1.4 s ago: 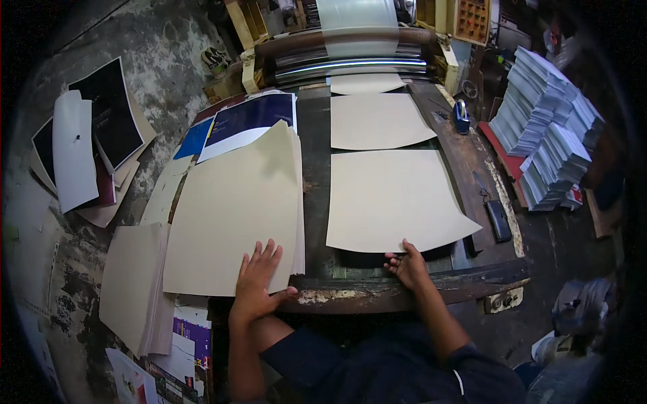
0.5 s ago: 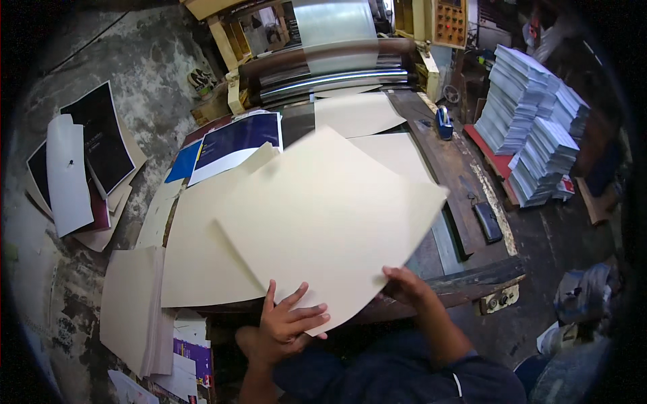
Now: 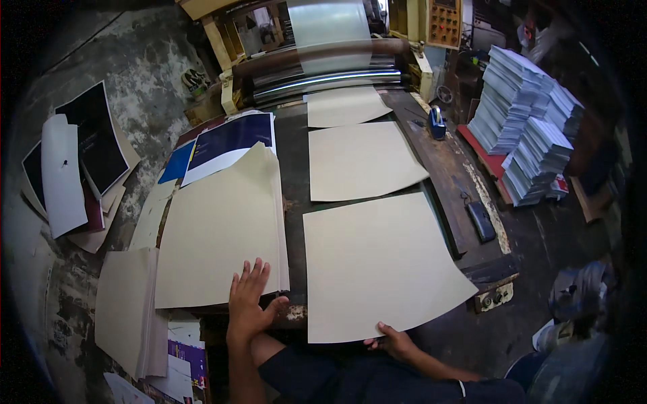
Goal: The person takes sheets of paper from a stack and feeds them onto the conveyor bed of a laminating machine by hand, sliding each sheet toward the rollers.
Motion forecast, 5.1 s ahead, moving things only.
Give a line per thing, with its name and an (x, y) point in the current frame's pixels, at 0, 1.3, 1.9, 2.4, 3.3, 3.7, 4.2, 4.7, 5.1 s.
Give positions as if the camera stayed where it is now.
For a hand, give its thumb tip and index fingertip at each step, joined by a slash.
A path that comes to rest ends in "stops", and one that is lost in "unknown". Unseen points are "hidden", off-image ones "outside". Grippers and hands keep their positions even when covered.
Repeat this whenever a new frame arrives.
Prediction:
cream paper sheet: (379, 265) (375, 198) (366, 187) (349, 103) stops
cream paper sheet: (220, 234) (232, 226) (244, 179) (241, 213) (381, 223) (374, 187) (373, 140) stops
cream paper sheet: hidden hidden hidden hidden (221, 240) (224, 237) (328, 233) (381, 277) (385, 233)
cream paper sheet: hidden hidden hidden hidden hidden hidden (221, 270) (221, 270) (271, 245)
left hand: (289, 302)/(267, 266) (271, 275)/(264, 268) (269, 293)/(266, 280) (254, 284)/(254, 274) (267, 289)/(263, 275) (261, 284)/(259, 274) (291, 335)/(318, 326) (270, 290)/(261, 275) (254, 289)/(255, 275)
right hand: (379, 322)/(370, 326) (319, 230)/(326, 213) (356, 179)/(361, 168) (364, 228)/(352, 231) (373, 264)/(361, 271) (369, 222)/(357, 226) (365, 277)/(353, 273) (371, 334)/(361, 337) (367, 278)/(354, 283)

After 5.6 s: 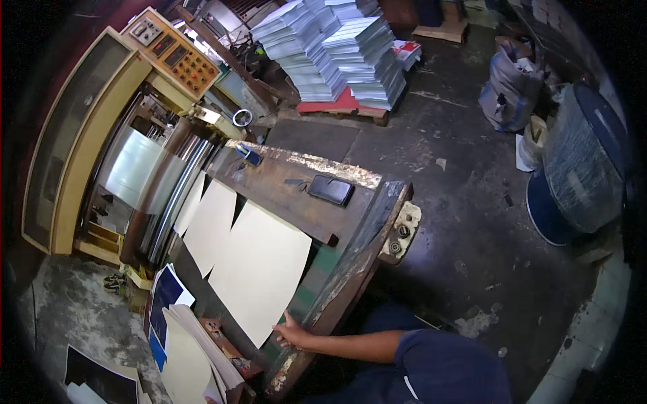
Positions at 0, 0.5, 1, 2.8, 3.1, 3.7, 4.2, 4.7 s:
cream paper sheet: (258, 268) (182, 223) stops
cream paper sheet: (185, 364) (180, 352) (240, 342) (189, 310) (189, 310) (191, 258) (210, 232) (156, 256)
cream paper sheet: hidden hidden (185, 383) (271, 344) (269, 348) (254, 306) (243, 272) (230, 272)
cream paper sheet: hidden hidden hidden (188, 387) (190, 383) (183, 363) stops
left hand: (215, 386)/(216, 381) (216, 394)/(221, 388) (241, 393)/(221, 383) (237, 388)/(220, 386) (215, 387)/(209, 385) (193, 288)/(192, 291) (196, 260)/(204, 272) (174, 297)/(165, 290)
right hand: (273, 324)/(278, 316) (275, 330)/(272, 330) (325, 346)/(327, 350) (347, 341)/(351, 347) (353, 350)/(356, 355) (322, 328)/(324, 336) (297, 318)/(301, 329) (271, 287)/(274, 302)

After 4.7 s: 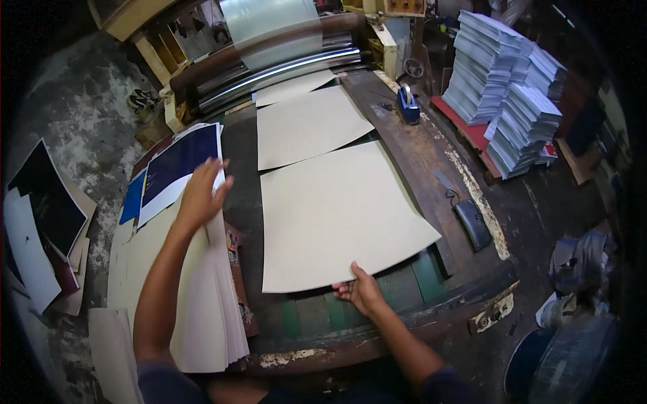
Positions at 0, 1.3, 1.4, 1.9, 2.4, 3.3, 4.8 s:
cream paper sheet: (339, 217) (309, 174) stops
cream paper sheet: (167, 283) (306, 349) (328, 348) (334, 308) (321, 252) (153, 358) (153, 358)
cream paper sheet: hidden (151, 364) (151, 364) (157, 340) (157, 332) (338, 354) (232, 285)
cream paper sheet: hidden hidden hidden hidden hidden (155, 345) (344, 383)
left hand: (230, 182)/(224, 163) outside/(281, 386) (272, 392)/(251, 365) (232, 357)/(219, 340) (188, 355)/(204, 348) (218, 351)/(217, 346) (238, 358)/(224, 344)
right hand: (355, 262)/(339, 275) (349, 341)/(341, 334) (357, 353)/(350, 354) (354, 309)/(345, 313) (356, 260)/(343, 262) (379, 358)/(365, 362) (390, 379)/(381, 376)

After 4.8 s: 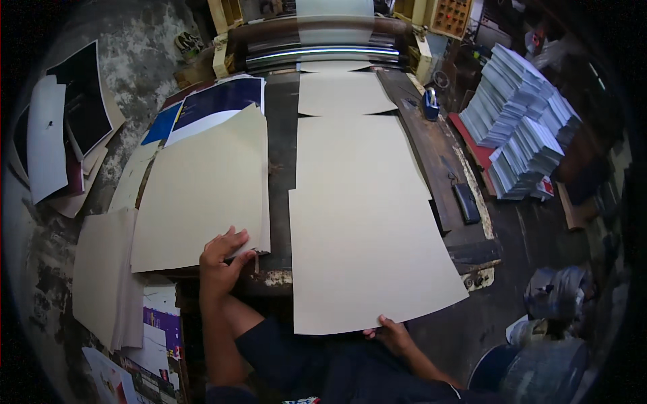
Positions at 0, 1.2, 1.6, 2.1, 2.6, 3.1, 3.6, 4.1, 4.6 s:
cream paper sheet: (369, 258) (363, 209) (362, 188) (352, 85) stops
cream paper sheet: (204, 194) (201, 201) (198, 202) (304, 194) (364, 249) (366, 237) (363, 199) (377, 132) (377, 132)
cream paper sheet: hidden hidden hidden (170, 213) (170, 213) (205, 194) (208, 195) (204, 189) (346, 212)
left hand: (254, 253)/(244, 237) (252, 254)/(246, 251) (238, 247)/(240, 245) (279, 288)/(282, 288) (262, 264)/(249, 244) (256, 260)/(248, 245) (250, 246)/(247, 241) (220, 249)/(231, 242) (293, 294)/(281, 262)
right hand: (381, 316)/(371, 316) (386, 257)/(366, 263) (380, 244)/(370, 241) (389, 243)/(368, 230) (373, 298)/(364, 303) (378, 289)/(365, 294) (384, 242)/(364, 249) (382, 245)/(374, 239) (383, 269)/(374, 271)

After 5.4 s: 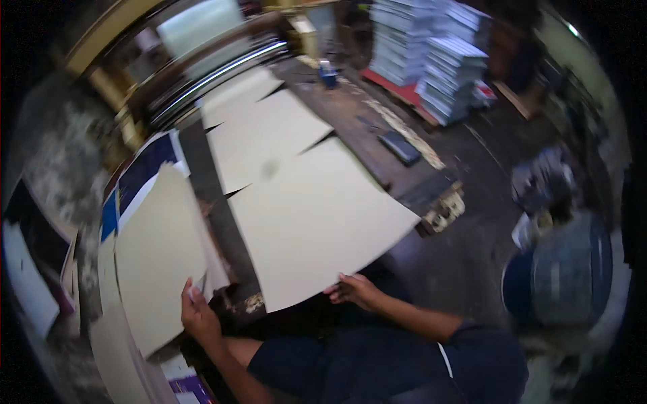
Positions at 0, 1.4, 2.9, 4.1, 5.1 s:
cream paper sheet: (313, 222) (174, 125) stops
cream paper sheet: (160, 261) (314, 226) (166, 123) stops
cream paper sheet: hidden (181, 269) (170, 255) (157, 262) (272, 209)
left hand: (196, 288)/(193, 280) (272, 303)/(277, 295) (252, 295)/(234, 278) (142, 309)/(152, 301) (202, 294)/(205, 287)
right hand: (341, 272)/(329, 281) (424, 331)/(422, 337) (419, 268)/(425, 261) (348, 303)/(353, 293) (313, 250)/(306, 263)

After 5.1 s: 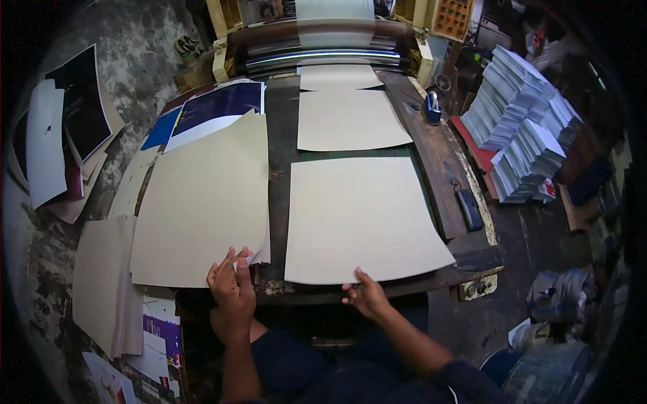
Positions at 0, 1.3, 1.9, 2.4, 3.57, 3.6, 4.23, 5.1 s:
cream paper sheet: (362, 217) (353, 101) stops
cream paper sheet: (202, 207) (366, 250) (371, 235) (363, 155) stops
cream paper sheet: hidden (201, 200) (201, 210) (236, 203) (370, 211) stops
cream paper sheet: hidden hidden hidden hidden (370, 298) (373, 304) (369, 293) (365, 239)
left hand: (245, 261)/(248, 255) (274, 281)/(244, 214) (248, 265)/(246, 243) (261, 279)/(269, 281) (281, 348)/(291, 348) (280, 351)/(292, 352) (283, 342)/(299, 340) (295, 300)/(291, 289)
right hand: (360, 267)/(347, 275) (374, 291)/(362, 297) (373, 284)/(356, 293) (384, 268)/(375, 265) (385, 341)/(373, 342) (386, 343)/(374, 344) (390, 313)/(378, 312) (382, 279)/(370, 285)

